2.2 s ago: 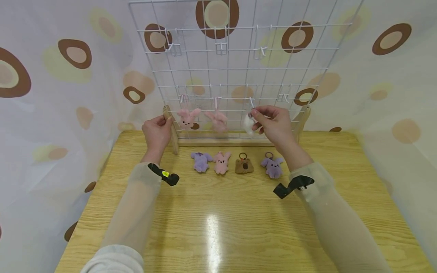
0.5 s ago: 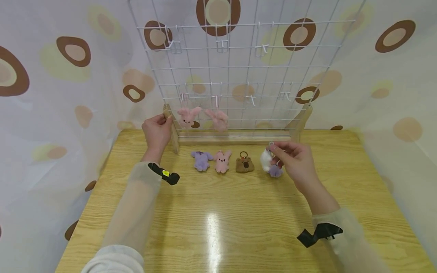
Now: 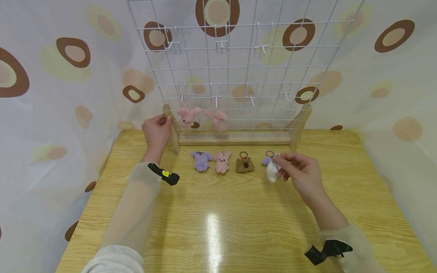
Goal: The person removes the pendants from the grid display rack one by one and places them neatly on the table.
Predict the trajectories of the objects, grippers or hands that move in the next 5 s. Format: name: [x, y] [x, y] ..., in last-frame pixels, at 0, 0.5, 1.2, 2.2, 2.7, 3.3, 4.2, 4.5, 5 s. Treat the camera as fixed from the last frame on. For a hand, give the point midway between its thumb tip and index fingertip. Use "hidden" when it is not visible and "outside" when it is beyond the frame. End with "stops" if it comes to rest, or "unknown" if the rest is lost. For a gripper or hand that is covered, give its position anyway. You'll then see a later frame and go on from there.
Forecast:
white plush bear pendant: [272, 171] [278, 179] [281, 186] [288, 198] [284, 197] [277, 191] stops
right hand: [279, 158] [286, 166] [289, 173] [294, 185] [291, 185] [285, 179] stops

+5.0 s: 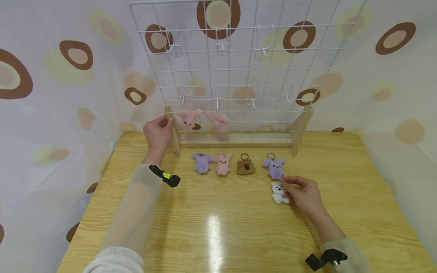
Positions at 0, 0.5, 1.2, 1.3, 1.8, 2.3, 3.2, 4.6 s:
right hand: [284, 179] [282, 172] [264, 155] [262, 153] [251, 143] [239, 131] [226, 116] [218, 108]

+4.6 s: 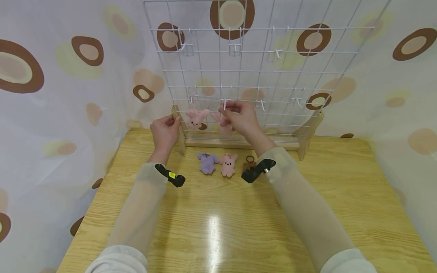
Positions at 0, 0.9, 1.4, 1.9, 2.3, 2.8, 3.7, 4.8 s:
pink plush bunny pendant: [225, 124] [226, 126] [227, 132] [228, 138] [231, 144] [237, 147] [255, 168] [260, 184]
right hand: [227, 109] [228, 111] [228, 115] [228, 117] [230, 120] [238, 127] [258, 151] [263, 170]

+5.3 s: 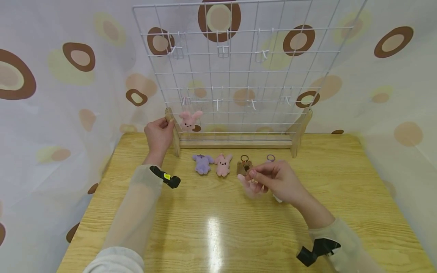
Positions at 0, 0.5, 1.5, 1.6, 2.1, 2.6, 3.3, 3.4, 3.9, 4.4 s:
pink plush bunny pendant: [251, 187] [251, 191] [249, 201] [249, 201] [248, 198] [247, 197] [249, 196] [249, 196] [252, 195] [253, 194]
right hand: [254, 174] [253, 179] [251, 187] [251, 186] [249, 179] [247, 174] [251, 169] stops

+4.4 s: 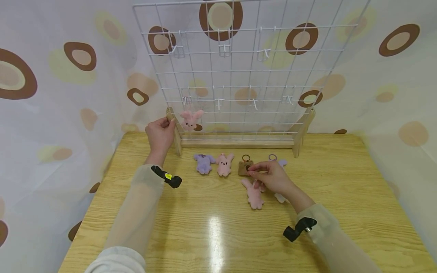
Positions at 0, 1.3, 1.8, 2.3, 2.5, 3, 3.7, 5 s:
right hand: [254, 171] [239, 151] [224, 141] [209, 132] [206, 128] [201, 120] [196, 112] [190, 108]

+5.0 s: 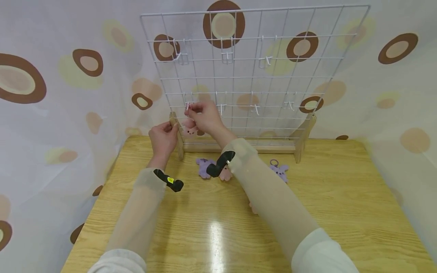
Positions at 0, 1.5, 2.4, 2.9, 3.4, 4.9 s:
pink plush bunny head pendant: [190, 127] [187, 133] [194, 136] [201, 143] [209, 150] [228, 169]
right hand: [192, 113] [190, 115] [196, 117] [203, 126] [213, 132] [235, 154]

